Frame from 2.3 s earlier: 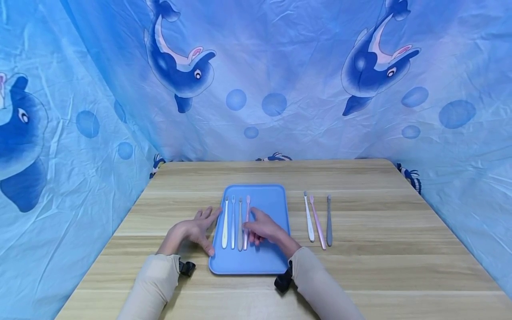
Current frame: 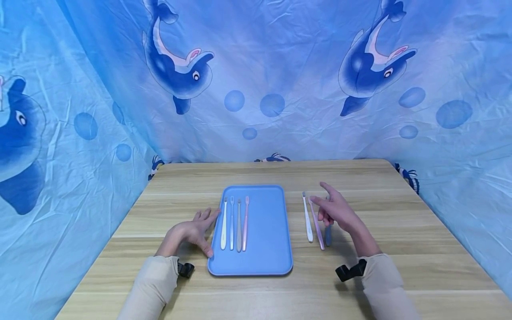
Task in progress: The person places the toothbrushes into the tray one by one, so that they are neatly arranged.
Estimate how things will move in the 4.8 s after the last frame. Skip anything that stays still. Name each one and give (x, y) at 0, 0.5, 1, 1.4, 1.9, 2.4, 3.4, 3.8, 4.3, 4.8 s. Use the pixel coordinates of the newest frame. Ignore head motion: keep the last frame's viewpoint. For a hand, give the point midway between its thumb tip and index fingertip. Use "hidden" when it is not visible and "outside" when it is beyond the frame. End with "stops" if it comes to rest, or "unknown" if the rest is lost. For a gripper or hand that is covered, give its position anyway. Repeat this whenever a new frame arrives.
dark gray toothbrush: (328, 224) (328, 224) (328, 224) (328, 224) (328, 223) (332, 222) (331, 218) (331, 214) (330, 210) (323, 206)
right hand: (312, 190) (321, 196) (323, 208) (325, 215) (324, 218) (326, 219) (327, 214) (326, 211) (326, 207) (317, 202)

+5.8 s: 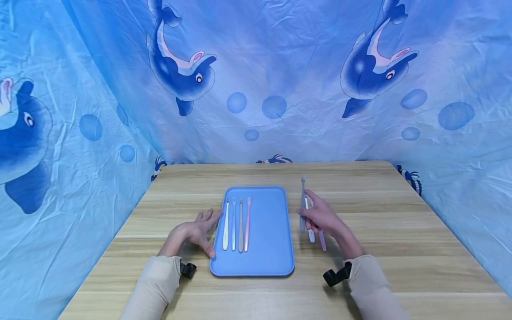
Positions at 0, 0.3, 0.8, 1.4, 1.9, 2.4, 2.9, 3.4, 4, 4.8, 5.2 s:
dark gray toothbrush: (302, 204) (296, 205) (286, 206) (276, 208) (269, 211) (264, 215) (259, 219) (256, 222) (253, 226) stops
right hand: (297, 200) (289, 201) (278, 202) (268, 204) (262, 208) (256, 212) (251, 215) (250, 218) (248, 221) (254, 215) (258, 209)

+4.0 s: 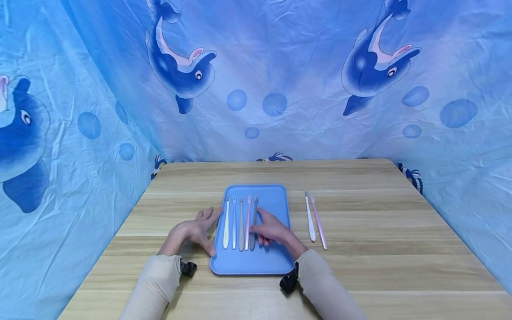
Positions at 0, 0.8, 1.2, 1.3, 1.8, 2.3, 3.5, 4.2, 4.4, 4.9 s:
right hand: (248, 219) (255, 214) (258, 208) (260, 206) (271, 199) (285, 197) (311, 210) (317, 219) (319, 220) (322, 220)

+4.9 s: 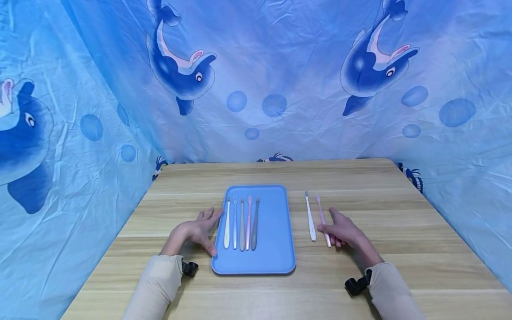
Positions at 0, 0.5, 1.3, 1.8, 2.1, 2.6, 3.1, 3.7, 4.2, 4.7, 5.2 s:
pink toothbrush: (323, 220) (329, 221) (327, 220) (326, 214) (325, 211) (317, 204) (311, 201) (303, 198) (292, 199) (281, 203) (275, 206)
right hand: (322, 219) (323, 219) (321, 217) (320, 212) (318, 209) (311, 202) (304, 199) (296, 196) (285, 195) (273, 199) (266, 203)

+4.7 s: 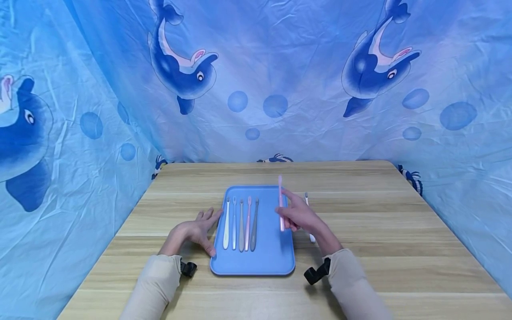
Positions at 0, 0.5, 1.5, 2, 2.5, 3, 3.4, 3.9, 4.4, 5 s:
pink toothbrush: (282, 204) (275, 207) (267, 214) (265, 218) (264, 221) stops
right hand: (274, 200) (267, 203) (259, 211) (257, 216) (256, 219) (253, 220) (253, 221) (253, 222) (258, 217) (270, 205)

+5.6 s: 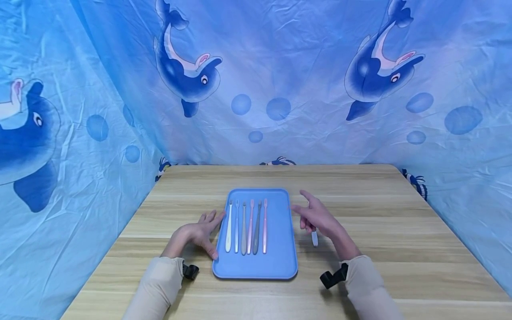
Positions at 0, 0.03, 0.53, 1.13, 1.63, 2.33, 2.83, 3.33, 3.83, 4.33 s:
right hand: (292, 199) (293, 199) (304, 200) (312, 204) (312, 210) (310, 217) (310, 218) (309, 219) stops

